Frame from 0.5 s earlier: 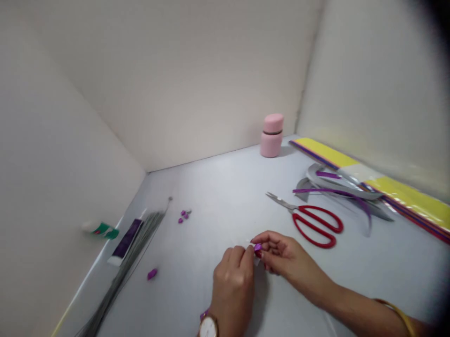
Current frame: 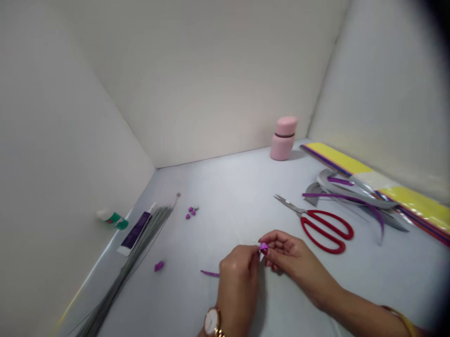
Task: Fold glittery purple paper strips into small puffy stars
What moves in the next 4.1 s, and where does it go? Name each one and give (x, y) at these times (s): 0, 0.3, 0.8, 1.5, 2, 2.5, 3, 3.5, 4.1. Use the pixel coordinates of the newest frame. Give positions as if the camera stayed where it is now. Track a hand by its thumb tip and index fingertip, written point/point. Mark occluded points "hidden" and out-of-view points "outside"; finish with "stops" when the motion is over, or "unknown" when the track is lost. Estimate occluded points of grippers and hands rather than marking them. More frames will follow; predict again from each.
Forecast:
glittery purple paper strip: (263, 248) (263, 248) (263, 248) (249, 246) (249, 248) (262, 250) (257, 256) (252, 252) (259, 255)
left hand: (254, 255)/(264, 254) (260, 246)/(263, 250) (262, 247)/(260, 247) (247, 244)/(245, 237) (251, 247)/(251, 246) (260, 249)/(258, 242) (254, 248)/(258, 253) (246, 243)/(249, 249) (250, 241)/(249, 249)
right hand: (260, 248)/(259, 245) (261, 248)/(264, 247) (260, 245)/(264, 246) (256, 259)/(259, 266) (258, 255)/(255, 253) (261, 251)/(264, 258) (259, 259)/(259, 253) (264, 267)/(254, 269) (261, 260)/(264, 276)

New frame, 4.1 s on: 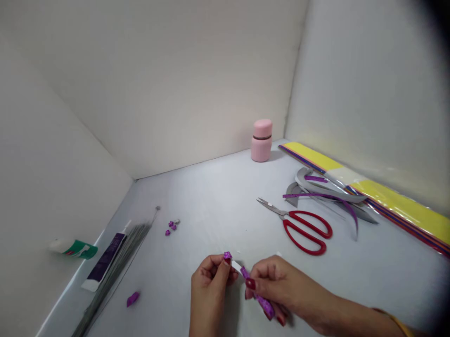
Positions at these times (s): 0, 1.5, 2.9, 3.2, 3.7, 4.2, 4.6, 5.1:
glittery purple paper strip: (243, 271) (257, 273) (250, 253) (253, 252) stops
left hand: (233, 255)/(233, 265) (259, 279)/(262, 300) (254, 278)/(260, 297) (255, 278)/(262, 298) (256, 279)/(261, 288) (256, 279)/(264, 293) (261, 282)/(269, 297) (258, 279)/(258, 294)
right hand: (244, 278)/(249, 297) (256, 237)/(260, 246) (247, 258)/(256, 270) (250, 248)/(253, 261) (247, 260)/(261, 272) stops

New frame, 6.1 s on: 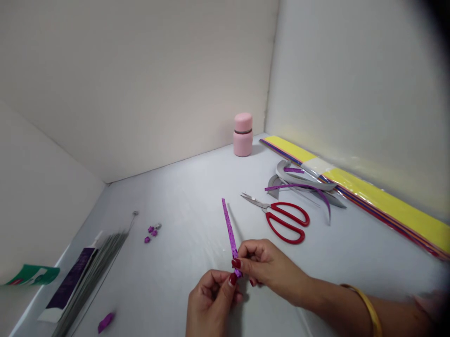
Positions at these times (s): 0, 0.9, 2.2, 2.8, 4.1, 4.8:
glittery purple paper strip: (234, 250) (238, 250) (231, 254) (228, 257) (219, 259) (215, 263)
right hand: (231, 261)/(241, 269) (230, 262)/(241, 280) (231, 265)/(238, 276) (229, 274)/(235, 278) (229, 264)/(236, 270) (230, 273)/(236, 284)

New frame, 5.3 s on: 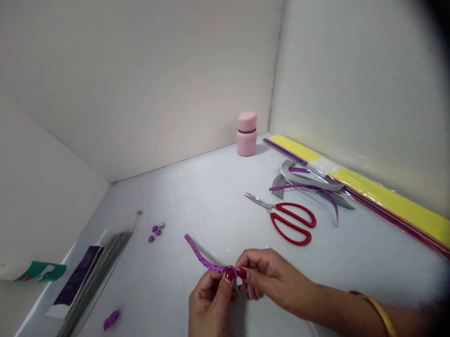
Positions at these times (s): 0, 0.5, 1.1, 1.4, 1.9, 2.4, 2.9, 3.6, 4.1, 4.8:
glittery purple paper strip: (218, 269) (216, 273) (218, 269) (216, 270) (218, 270) (217, 268) (227, 259) (226, 262) (233, 259) (233, 260)
left hand: (236, 271)/(237, 281) (238, 275)/(237, 276) (236, 274)/(232, 264) (236, 274)/(235, 275) (236, 271)/(237, 281) (231, 269)/(234, 282) (241, 281)/(234, 277) (238, 275)/(231, 274) (238, 273)/(232, 266) (246, 282)/(244, 293)
right hand: (234, 275)/(237, 283) (235, 271)/(240, 283) (233, 284)/(243, 287) (232, 286)/(243, 291) (238, 286)/(244, 301) (237, 266)/(241, 291) (237, 258)/(244, 274) (236, 278)/(240, 289) (237, 275)/(238, 288) (251, 271)/(232, 277)

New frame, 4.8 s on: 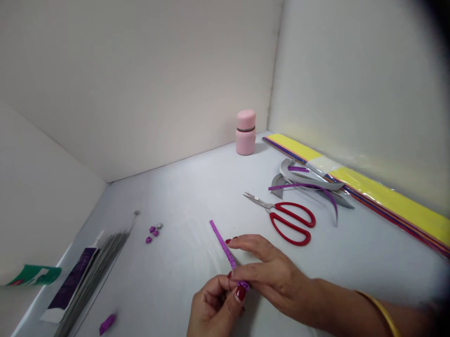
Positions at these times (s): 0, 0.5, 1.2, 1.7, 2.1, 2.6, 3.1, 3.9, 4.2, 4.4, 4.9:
glittery purple paper strip: (232, 262) (238, 273) (234, 275) (234, 276) (233, 276) (235, 274) (234, 277) (236, 280) (236, 278) (236, 277) (238, 280)
left hand: (245, 285)/(243, 296) (240, 279)/(240, 288) (235, 273)/(236, 276) (234, 273)/(234, 276) (233, 273)/(232, 275) (233, 271)/(237, 276) (233, 272)/(234, 281) (239, 282)/(239, 274) (239, 283)/(239, 273) (240, 283)/(238, 269) (239, 279)/(237, 275)
right hand: (250, 273)/(231, 279) (243, 280)/(237, 289) (235, 273)/(237, 284) (235, 272)/(239, 283) (237, 276)/(241, 285) (234, 273)/(241, 281) (235, 275)/(238, 285) (236, 278)/(241, 284) (235, 279)/(239, 283) (233, 277)/(240, 284) (239, 285)/(238, 288)

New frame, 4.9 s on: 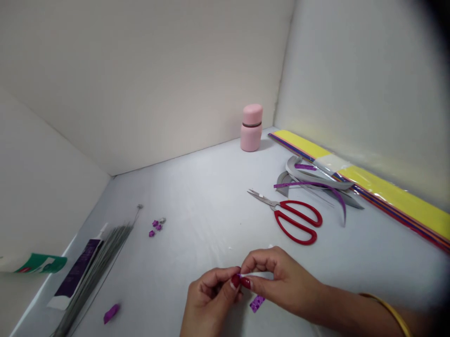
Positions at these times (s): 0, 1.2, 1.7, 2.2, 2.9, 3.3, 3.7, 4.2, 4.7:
right hand: (243, 282)/(242, 285) (241, 273)/(239, 282) (240, 275)/(240, 283) (240, 276)/(239, 287) (238, 270)/(245, 282) (239, 278)/(244, 288) (238, 273)/(242, 284) (237, 278)/(240, 283) (239, 276)/(245, 286)

